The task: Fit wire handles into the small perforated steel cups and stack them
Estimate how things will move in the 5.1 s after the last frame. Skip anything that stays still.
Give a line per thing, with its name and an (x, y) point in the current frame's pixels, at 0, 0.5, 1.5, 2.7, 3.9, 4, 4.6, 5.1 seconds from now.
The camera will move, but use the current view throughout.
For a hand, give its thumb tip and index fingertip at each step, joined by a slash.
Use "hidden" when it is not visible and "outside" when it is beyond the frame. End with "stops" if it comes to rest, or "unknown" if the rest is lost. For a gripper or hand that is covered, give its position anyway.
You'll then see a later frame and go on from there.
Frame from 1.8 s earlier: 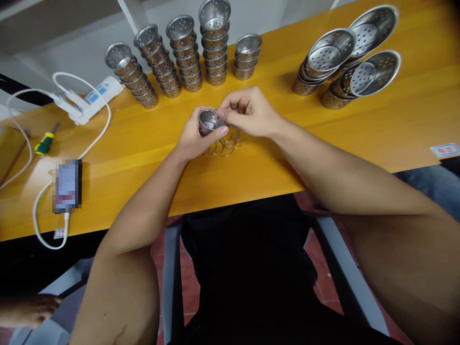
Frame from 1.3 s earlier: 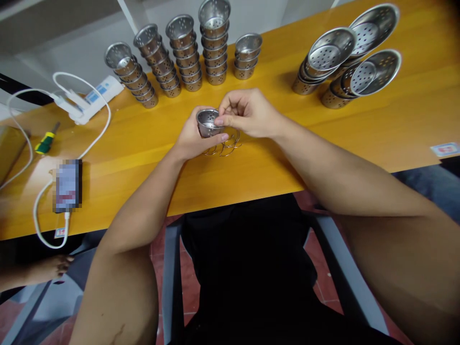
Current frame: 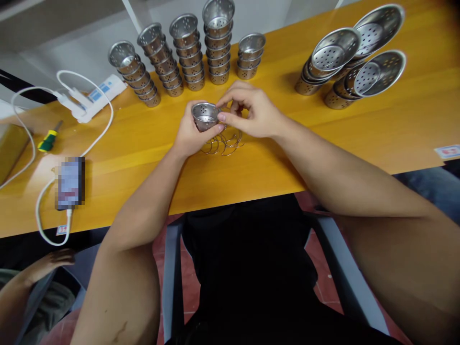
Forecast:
small perforated steel cup: (206, 116) (209, 116) (270, 89) (278, 88) stops
small perforated steel cup: (252, 46) (252, 46) (252, 46) (246, 51) (214, 98) (213, 97) (210, 99) (229, 81)
small perforated steel cup: (249, 62) (249, 62) (249, 62) (242, 69) (205, 112) (205, 111) (203, 115) (168, 104)
small perforated steel cup: (247, 73) (247, 73) (247, 73) (242, 82) (201, 121) (200, 121) (199, 125) (166, 113)
left hand: (220, 133)/(207, 105) (221, 135)/(209, 105) (215, 127)/(208, 104) (214, 126)/(206, 105) (218, 133)/(206, 107) (218, 133)/(205, 108) (217, 131)/(209, 109) (183, 110)/(164, 100)
right hand: (213, 127)/(217, 111) (210, 141)/(212, 122) (258, 98)/(264, 98) (243, 66)/(252, 66) (204, 129)/(221, 110) (201, 128)/(221, 110) (207, 128)/(222, 114) (209, 98)/(228, 94)

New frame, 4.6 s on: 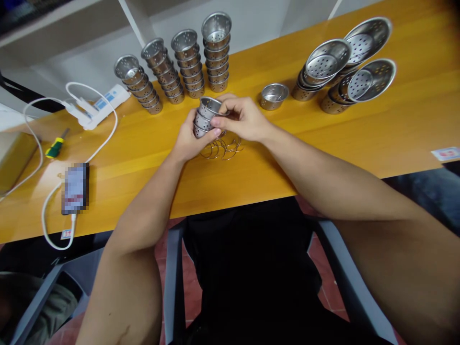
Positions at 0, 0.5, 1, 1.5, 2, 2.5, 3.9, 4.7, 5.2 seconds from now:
small perforated steel cup: (210, 108) (227, 92) (225, 98) (211, 117) (195, 114) (193, 113) (210, 121) (212, 125) (208, 126)
small perforated steel cup: (203, 122) (170, 111) (167, 113) stops
small perforated steel cup: (200, 131) (169, 120) (167, 120) (170, 127) stops
curved wire handle: hidden hidden hidden hidden hidden (220, 128) (219, 113) (214, 120) (210, 124)
left hand: (217, 136)/(209, 115) (184, 116)/(166, 107) (180, 109)/(152, 101) (216, 138)/(206, 104) (210, 130)/(190, 102) (209, 129)/(188, 96) (213, 144)/(207, 113) (224, 140)/(214, 117) (221, 143)/(212, 118)
right hand: (207, 134)/(222, 120) (209, 105)/(227, 101) (208, 112)/(222, 86) (204, 140)/(205, 96) (223, 139)/(219, 142) (216, 130)/(221, 128) (207, 114)/(213, 114) (205, 115)/(214, 119) (211, 129)/(219, 124)

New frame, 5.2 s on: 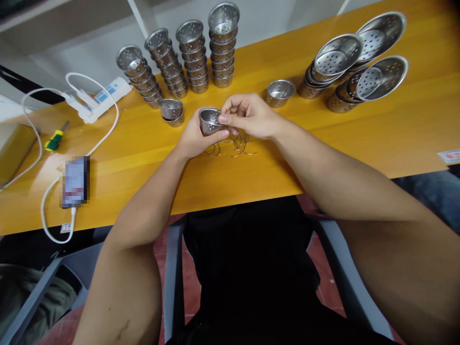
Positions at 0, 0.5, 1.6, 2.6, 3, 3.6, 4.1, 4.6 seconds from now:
small perforated steel cup: (211, 122) (210, 121) (212, 118) (216, 117) (269, 77) stops
curved wire handle: (214, 120) (212, 121) (206, 105) (208, 105) hidden hidden hidden hidden
left hand: (224, 140)/(215, 114) (225, 136)/(215, 112) (223, 132)/(209, 104) (224, 137)/(212, 102) (224, 136)/(214, 103) (222, 135)/(216, 105) (222, 136)/(217, 107) (193, 104)/(169, 83)
right hand: (215, 124)/(222, 120) (213, 127)/(221, 122) (207, 136)/(207, 111) (209, 140)/(207, 109) (252, 99)/(262, 67) (263, 98)/(266, 73) (264, 92)/(271, 71) (263, 97)/(270, 71)

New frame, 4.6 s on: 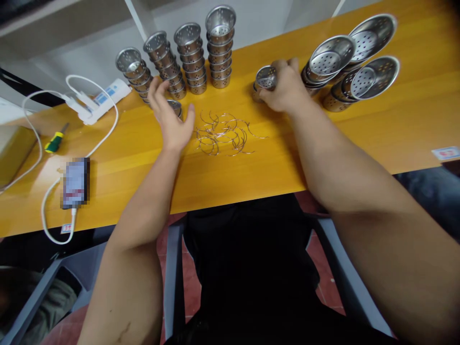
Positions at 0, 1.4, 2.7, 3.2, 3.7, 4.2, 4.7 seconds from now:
small perforated steel cup: (175, 108) (198, 105) (217, 127) (213, 120) (213, 118) (210, 113) (206, 111)
curved wire handle: hidden hidden (231, 109) (231, 96) (233, 83) (225, 110) (226, 115)
left hand: (191, 105)/(168, 84) (208, 123)/(187, 86) (222, 148)/(222, 117) (217, 146)/(215, 110) (215, 147)/(211, 105) (206, 134)/(207, 101) (211, 138)/(202, 99)
right hand: (261, 97)/(267, 72) (230, 129)/(232, 129) (222, 86)/(235, 94) (216, 106)/(226, 99) (229, 89)/(229, 87) (207, 104)/(219, 100) (211, 100)/(222, 98)

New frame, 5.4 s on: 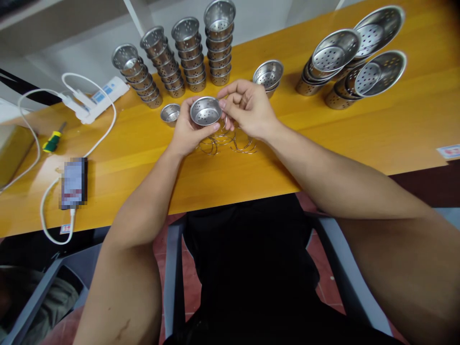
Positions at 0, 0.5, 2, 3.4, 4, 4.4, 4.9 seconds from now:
small perforated steel cup: (205, 112) (205, 110) (213, 118) (216, 122) (209, 119) stops
curved wire handle: (222, 111) (221, 109) (222, 109) (219, 116) (212, 118) (210, 118) (206, 103)
left hand: (212, 138)/(203, 99) (197, 123)/(200, 97) (215, 140)/(210, 110) (228, 145)/(219, 110) (219, 138)/(212, 110) (222, 136)/(213, 109) (221, 132)/(209, 103)
right hand: (207, 101)/(219, 97) (207, 100)/(217, 96) (211, 110)/(219, 113) (207, 110)/(215, 112) (210, 119)/(220, 115) (208, 121)/(220, 116) (207, 120)/(214, 107)

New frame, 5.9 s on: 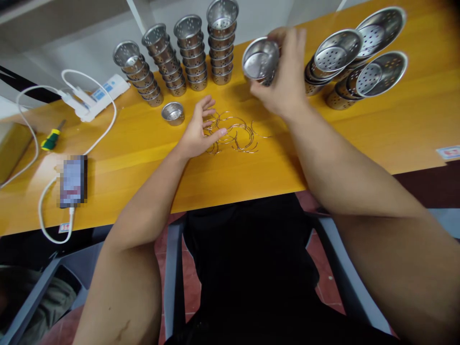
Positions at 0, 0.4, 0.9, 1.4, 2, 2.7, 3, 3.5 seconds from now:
small perforated steel cup: (267, 92) (267, 92) (256, 92) (257, 95) stops
small perforated steel cup: (270, 76) (270, 76) (261, 80) (261, 83) stops
small perforated steel cup: (260, 61) (270, 68) stops
small perforated steel cup: (173, 113) (173, 113) (173, 113) (173, 113) (174, 112) (205, 108) (205, 110) (201, 108)
left hand: (221, 135)/(211, 97) (222, 134)/(214, 103) (222, 136)/(216, 105) (224, 135)/(217, 106) (189, 109)/(168, 92) (214, 126)/(197, 89) (214, 127)/(198, 91) (210, 125)/(196, 92)
right hand: (254, 88)/(262, 44) (264, 93)/(275, 48) (262, 93)/(275, 52) (260, 90)/(273, 53) (220, 125)/(218, 112) (225, 132)/(222, 135) (224, 133)/(225, 136) (226, 136)/(227, 128)

